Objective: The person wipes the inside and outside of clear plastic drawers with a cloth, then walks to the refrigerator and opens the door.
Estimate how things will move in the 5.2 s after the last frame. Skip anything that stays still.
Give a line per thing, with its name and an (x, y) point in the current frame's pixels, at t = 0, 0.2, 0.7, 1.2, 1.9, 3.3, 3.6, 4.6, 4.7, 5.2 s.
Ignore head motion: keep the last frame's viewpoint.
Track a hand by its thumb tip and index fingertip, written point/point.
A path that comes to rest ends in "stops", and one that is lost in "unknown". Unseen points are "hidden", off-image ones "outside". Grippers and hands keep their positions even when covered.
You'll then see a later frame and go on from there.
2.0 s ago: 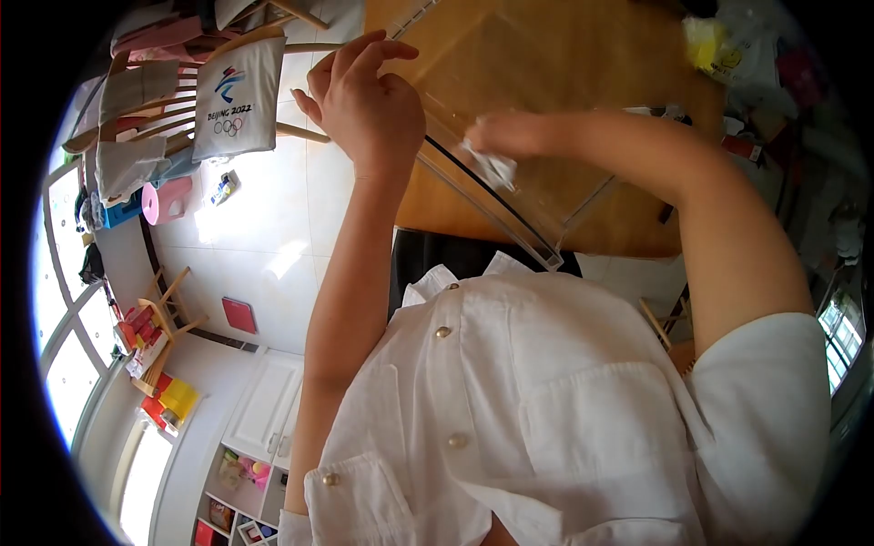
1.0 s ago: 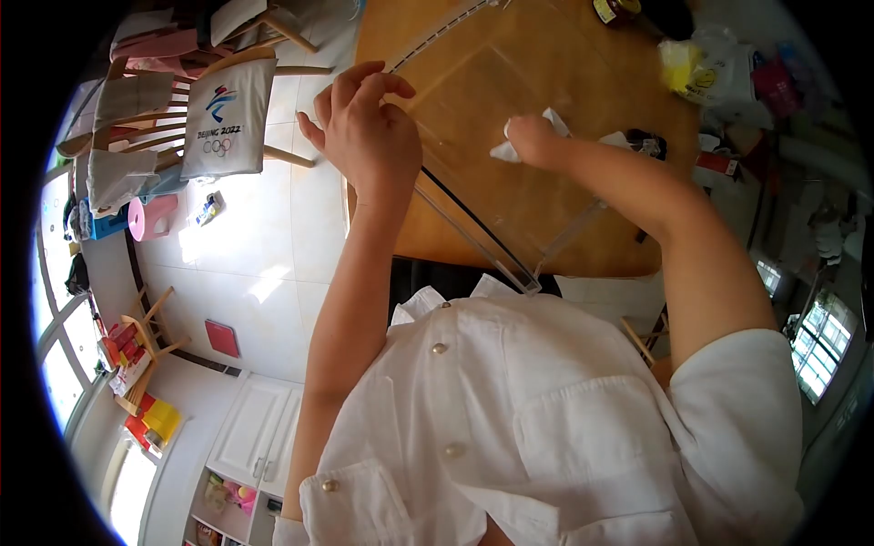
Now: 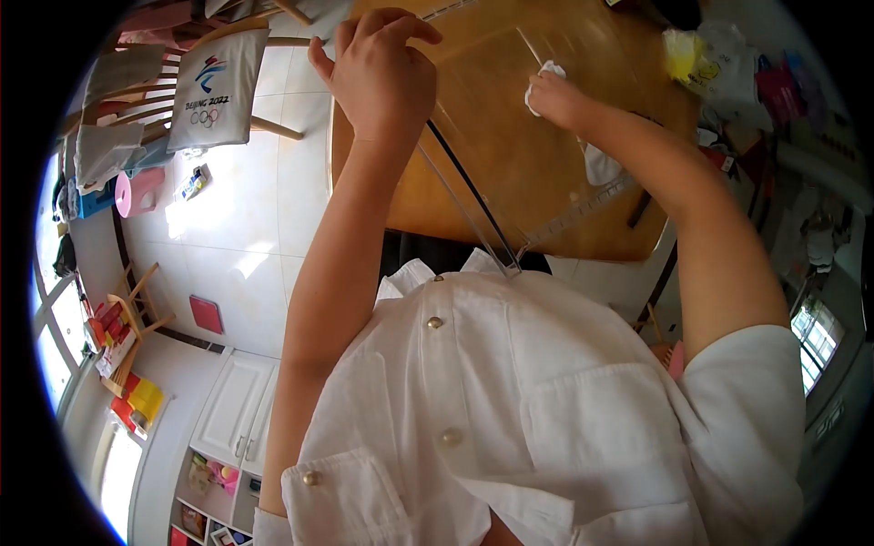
clear plastic fridge drawer: (508, 116) (509, 118) (521, 118) (515, 110) (508, 112) (666, 184) (659, 183) (649, 182) (650, 182) (642, 177)
small white wiping cloth: (544, 83) (559, 117) (460, 167) (490, 39) (559, 90) (579, 108) (506, 148) (501, 133) (495, 135) (574, 158)
left hand: (394, 52)/(429, 42) (393, 52)/(428, 41) (395, 51)/(425, 44) (381, 59)/(406, 50) (479, 170)/(401, 118) (637, 193)/(692, 144) (625, 188)/(685, 138) (617, 173)/(682, 122) (623, 174)/(681, 115) (618, 155)/(670, 96)
right hand: (545, 104)/(545, 104) (558, 143)/(557, 142) (454, 164)/(441, 152) (507, 25)/(503, 22) (588, 89)/(578, 68) (561, 99)/(570, 81) (486, 164)/(477, 149) (471, 129)/(468, 119) (464, 138)/(460, 128) (581, 175)/(573, 161)

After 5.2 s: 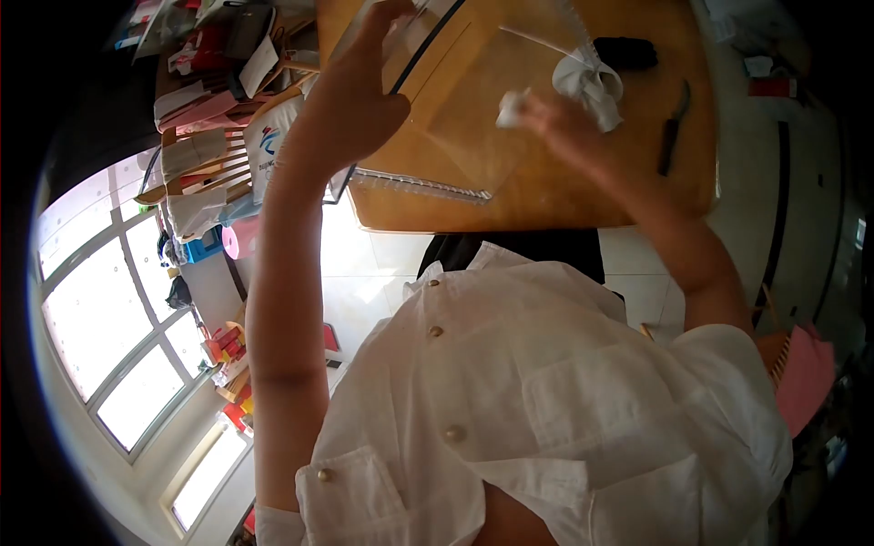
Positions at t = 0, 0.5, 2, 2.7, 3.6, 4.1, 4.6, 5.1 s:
clear plastic fridge drawer: (457, 89) (461, 88) (487, 100) (463, 98) (440, 109) (457, 87) (402, 102) (261, 295)
small white wiping cloth: (512, 111) (477, 172) (597, 115) (626, 108) (514, 149) (465, 60) (624, 143) (506, 105)
left hand: (384, 92)/(401, 5) (388, 85)/(413, 7) (379, 99)/(374, 76) (358, 87)/(353, 64) (370, 84)/(355, 55) (379, 83)/(369, 57) (302, 165)/(301, 137) (268, 377)/(265, 352)
right hand: (528, 125)/(514, 114) (505, 185)/(489, 179) (613, 114)/(602, 101) (631, 99)/(634, 94) (505, 156)/(496, 160) (463, 67)/(444, 69) (633, 172)/(628, 149) (455, 117)/(448, 74)

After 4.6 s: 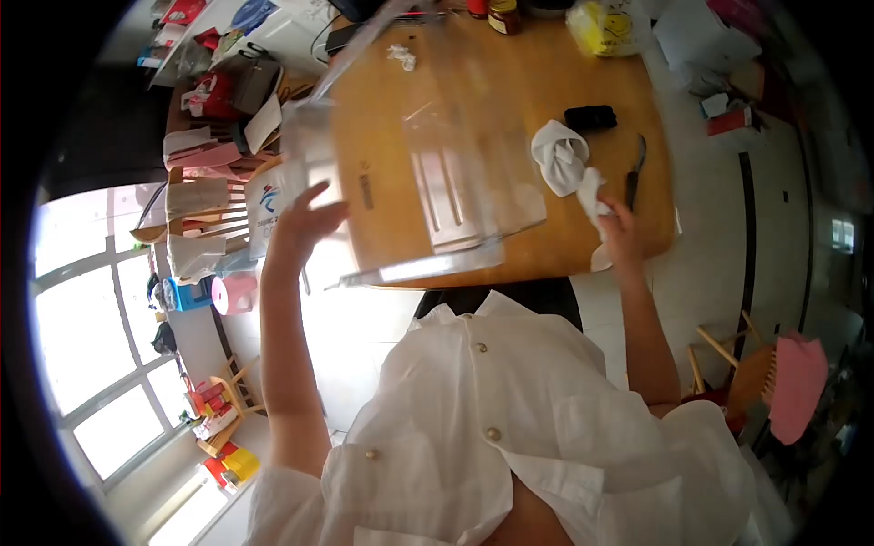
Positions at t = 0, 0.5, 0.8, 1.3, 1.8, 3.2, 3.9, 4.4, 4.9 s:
clear plastic fridge drawer: (417, 167) (272, 333) (266, 393) (248, 436) (211, 414) (172, 365) (198, 299) (234, 207) (227, 243)
small white wiping cloth: (593, 198) (494, 172) stops
left hand: (334, 211)/(330, 189) (273, 413)/(270, 390) (284, 460)/(282, 439) (276, 477)/(273, 459) (226, 456)/(223, 446) (195, 359)/(201, 353) (238, 272)/(246, 284) (245, 216)/(247, 228) (239, 266)/(247, 257)
right hand: (600, 217)/(595, 200) (457, 181)/(452, 146) (251, 310)/(253, 295) (198, 389)/(207, 393) (217, 406)/(229, 417) (198, 408)/(183, 390) (187, 380)/(175, 338) (400, 236)/(423, 223) (493, 170)/(502, 158)

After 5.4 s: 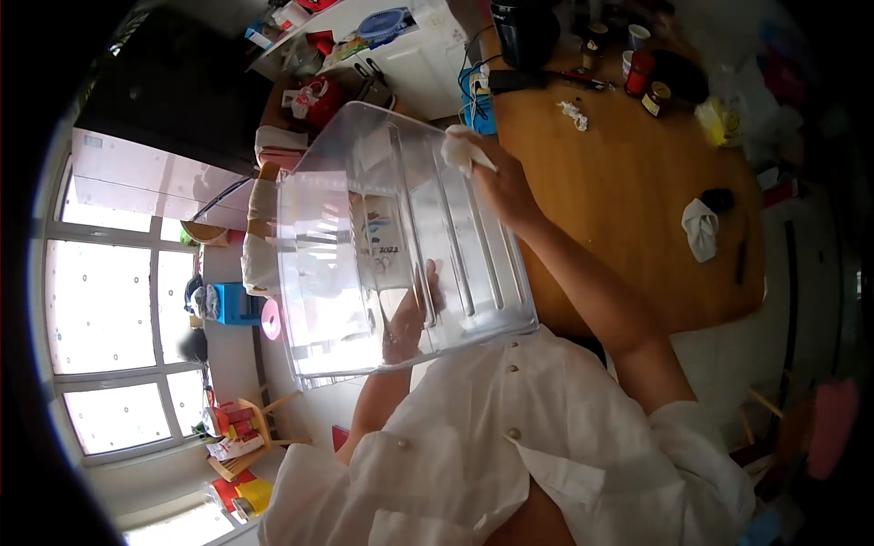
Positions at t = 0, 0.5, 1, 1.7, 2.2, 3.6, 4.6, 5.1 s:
clear plastic fridge drawer: (400, 246) (376, 240) (380, 261) (374, 255) (362, 261) (446, 209) (465, 193) (471, 218)
small white wiping cloth: (463, 150) (476, 293) (417, 126) (388, 141) (369, 348) (539, 159) (548, 250) (564, 248)
left hand: (427, 269)/(435, 279) (423, 263)/(434, 254) (419, 273)/(430, 269) (412, 261)/(426, 278) (407, 261)/(422, 281) (393, 237)/(383, 253) (391, 205)/(380, 227) (417, 255)/(401, 230)
right hand: (473, 170)/(454, 138) (484, 322)/(459, 285) (434, 130)/(430, 117) (400, 157)/(386, 131) (411, 345)/(360, 343) (556, 138)/(541, 135) (577, 240)/(573, 217) (579, 244)/(577, 223)

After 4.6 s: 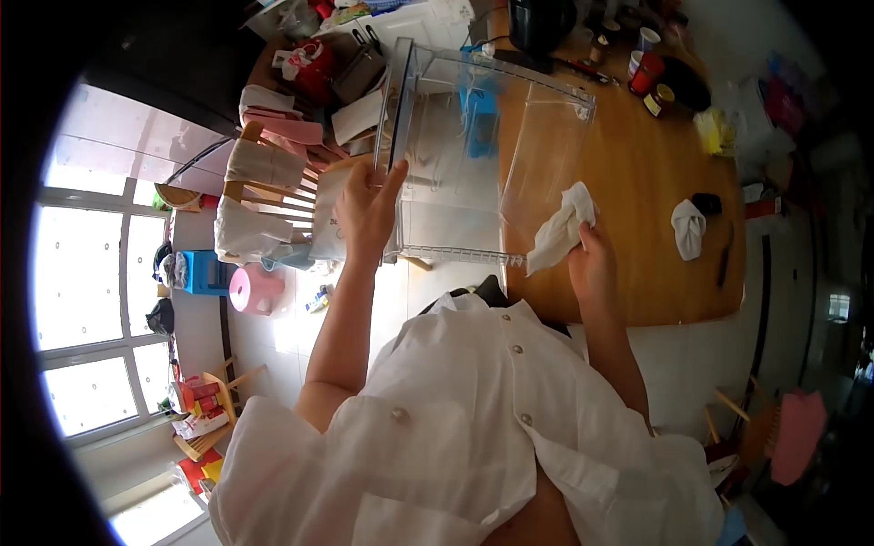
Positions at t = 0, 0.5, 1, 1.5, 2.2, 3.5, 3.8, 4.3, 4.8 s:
clear plastic fridge drawer: (478, 161) (483, 187) (494, 199) (512, 203) (519, 203) (268, 431) (253, 473) (206, 419) (166, 344)
small white wiping cloth: (560, 228) (574, 228) (533, 240) (536, 149) (580, 246) (455, 380) hidden hidden hidden
left hand: (400, 163)/(382, 188) (429, 219)/(416, 188) (432, 249)/(425, 219) (440, 263)/(431, 237) (430, 262)/(429, 233) (272, 458)/(264, 465) (251, 480)/(250, 479) (207, 438)/(206, 433) (166, 351)/(168, 342)
right hand: (584, 222)/(580, 199) (584, 226)/(583, 206) (512, 248)/(506, 242) (543, 172)/(544, 165) (542, 276)/(541, 275) (349, 427)/(336, 417) (292, 449)/(286, 445) (193, 419)/(180, 418) (173, 342)/(170, 335)

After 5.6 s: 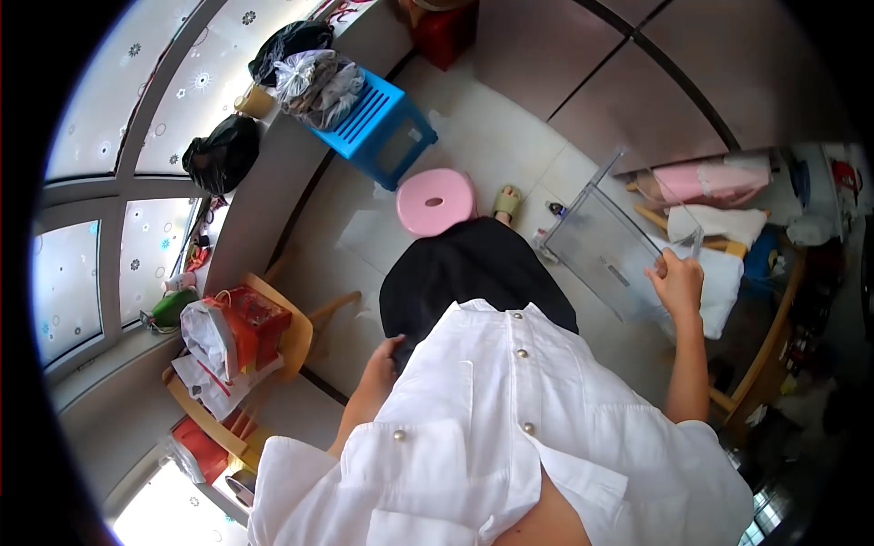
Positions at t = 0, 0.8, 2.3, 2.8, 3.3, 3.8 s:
clear plastic fridge drawer: (617, 246) (644, 159) (580, 161) (569, 159) (582, 185) (586, 189)
lower left pinkish refrigerator door: (544, 57) (544, 57) (544, 57) (544, 57) (547, 29) (532, 38)
left hand: (389, 330)/(410, 336) (545, 161)/(550, 159) (485, 173)/(490, 166) (500, 172)/(518, 164) (612, 60)/(628, 44) (609, 78)/(604, 58)
right hand: (650, 276)/(665, 272) (667, 181)/(676, 174) (576, 164)/(576, 165) (578, 169)/(578, 167) (595, 191)/(594, 189) (597, 198)/(600, 196)

